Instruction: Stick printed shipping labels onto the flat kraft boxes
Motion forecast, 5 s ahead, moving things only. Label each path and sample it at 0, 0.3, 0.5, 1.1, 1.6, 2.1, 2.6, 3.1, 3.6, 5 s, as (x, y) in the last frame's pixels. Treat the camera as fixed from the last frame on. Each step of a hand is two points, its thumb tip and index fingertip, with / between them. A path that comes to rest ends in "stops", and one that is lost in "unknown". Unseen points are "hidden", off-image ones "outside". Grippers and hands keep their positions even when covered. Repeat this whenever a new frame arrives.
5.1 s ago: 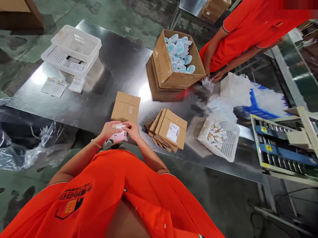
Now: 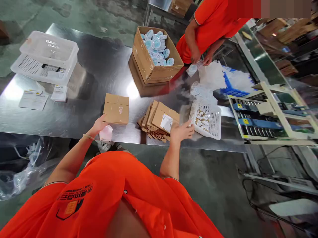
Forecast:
strip of printed shipping labels: hidden (105, 135) (105, 136) (74, 146) (87, 144) (90, 147) (94, 144) (99, 136) (88, 147) (101, 146)
stack of flat kraft boxes: hidden (116, 110) (115, 110) (94, 116) (98, 119) (96, 120) stops
flat kraft box: hidden hidden hidden (94, 112) (102, 117) (166, 120) stops

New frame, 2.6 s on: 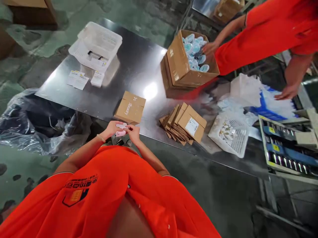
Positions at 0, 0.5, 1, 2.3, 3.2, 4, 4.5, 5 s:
strip of printed shipping labels: (121, 130) (126, 124) (115, 131) (127, 132) (131, 124) (122, 130) (121, 128) (118, 129)
flat kraft box: hidden hidden hidden (134, 108) (134, 108) (134, 107) (143, 112) (153, 116)
left hand: (123, 131)/(123, 125) (128, 133)/(126, 131) (116, 128)/(115, 130) (127, 119)/(127, 121) (134, 132)/(131, 130) (121, 120)/(121, 114) (124, 123)/(123, 121) (117, 122)/(115, 121)
right hand: (124, 128)/(124, 129) (136, 105)/(136, 106) (126, 110)/(129, 104) (130, 132)/(131, 130) (138, 107)/(138, 107) (138, 110)/(141, 109) unknown

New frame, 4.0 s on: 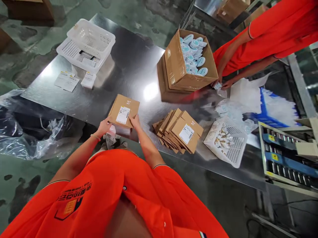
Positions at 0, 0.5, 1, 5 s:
flat kraft box: (124, 111) (134, 116) (144, 121) hidden
left hand: (111, 124)/(112, 117) (111, 128)/(111, 125) (105, 126)/(103, 125) unknown

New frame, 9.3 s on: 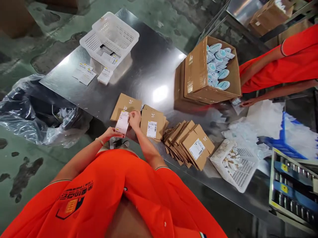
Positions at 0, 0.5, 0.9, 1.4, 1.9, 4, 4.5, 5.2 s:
strip of printed shipping labels: (121, 126) (110, 138) (116, 128) (121, 134) (119, 130) (115, 127) (123, 131) (121, 130)
flat kraft box: (126, 109) (126, 109) (129, 110) (154, 119) (155, 123) (155, 123) hidden hidden
flat kraft box: hidden hidden hidden (128, 110) (128, 110) (128, 110) (155, 120) (156, 121)
left hand: (123, 135)/(121, 133) (113, 137)/(109, 140) (117, 120)/(118, 115) (124, 134)/(123, 129) (117, 125)/(116, 122) (116, 120)/(118, 116) (125, 132)/(125, 125) (124, 128)/(122, 123)
right hand: (129, 114)/(128, 116) (127, 111)/(130, 105) (136, 114)/(139, 111) (158, 125)/(161, 122) (122, 128)/(124, 126) (136, 114)/(138, 113) (153, 123)/(157, 118) (123, 125)/(123, 125)

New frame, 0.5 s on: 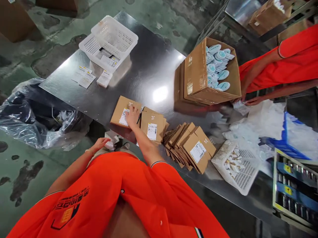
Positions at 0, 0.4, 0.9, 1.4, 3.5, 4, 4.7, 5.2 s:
strip of printed shipping labels: (110, 140) (116, 131) (120, 137) (119, 132) (115, 130) (123, 133) (121, 133) (123, 130)
flat kraft box: (126, 112) (128, 112) (154, 122) (155, 125) (155, 125) hidden hidden hidden
flat kraft box: hidden hidden (128, 112) (128, 112) (128, 112) (155, 122) stops
left hand: (113, 140)/(109, 143) (117, 122)/(118, 118) (123, 137)/(123, 132) (117, 127)/(116, 124) (116, 122)/(117, 118) (125, 134)/(125, 128) (124, 131)/(121, 126) (125, 138)/(122, 136)
right hand: (127, 113)/(130, 107) (136, 116)/(139, 113) (158, 127)/(162, 124) (122, 130)/(124, 129) (136, 116)/(138, 115) (153, 125)/(157, 120) (122, 127)/(123, 128) (133, 111)/(132, 113)

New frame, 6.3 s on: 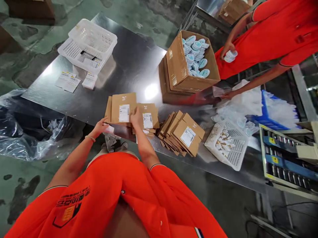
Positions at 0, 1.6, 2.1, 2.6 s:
strip of printed shipping labels: (109, 131) (116, 132) (113, 133) (110, 134)
flat kraft box: (124, 108) (150, 115) stops
flat kraft box: (109, 110) (109, 110) (113, 109) (129, 108)
left hand: (111, 125)/(111, 121) (118, 140)/(115, 140) unknown
right hand: (136, 112)/(138, 108) (124, 111)/(123, 111) (123, 116)/(125, 110) (143, 112)/(145, 110)

